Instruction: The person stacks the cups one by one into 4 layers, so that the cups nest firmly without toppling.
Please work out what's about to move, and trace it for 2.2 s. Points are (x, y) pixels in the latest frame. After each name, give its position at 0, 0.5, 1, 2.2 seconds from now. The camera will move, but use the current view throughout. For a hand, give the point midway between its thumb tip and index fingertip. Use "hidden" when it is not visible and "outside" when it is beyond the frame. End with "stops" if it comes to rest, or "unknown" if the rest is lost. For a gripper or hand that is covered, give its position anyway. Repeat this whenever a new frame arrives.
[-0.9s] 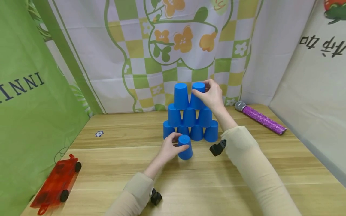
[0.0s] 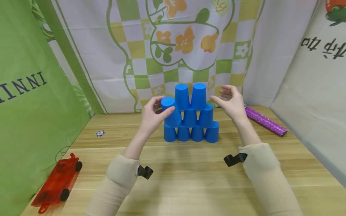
blue plastic cup: (171, 112) (171, 89) (182, 75) (191, 74)
left hand: (172, 103) (171, 79) (184, 65) (193, 64)
right hand: (219, 91) (225, 113) (216, 126) (214, 128)

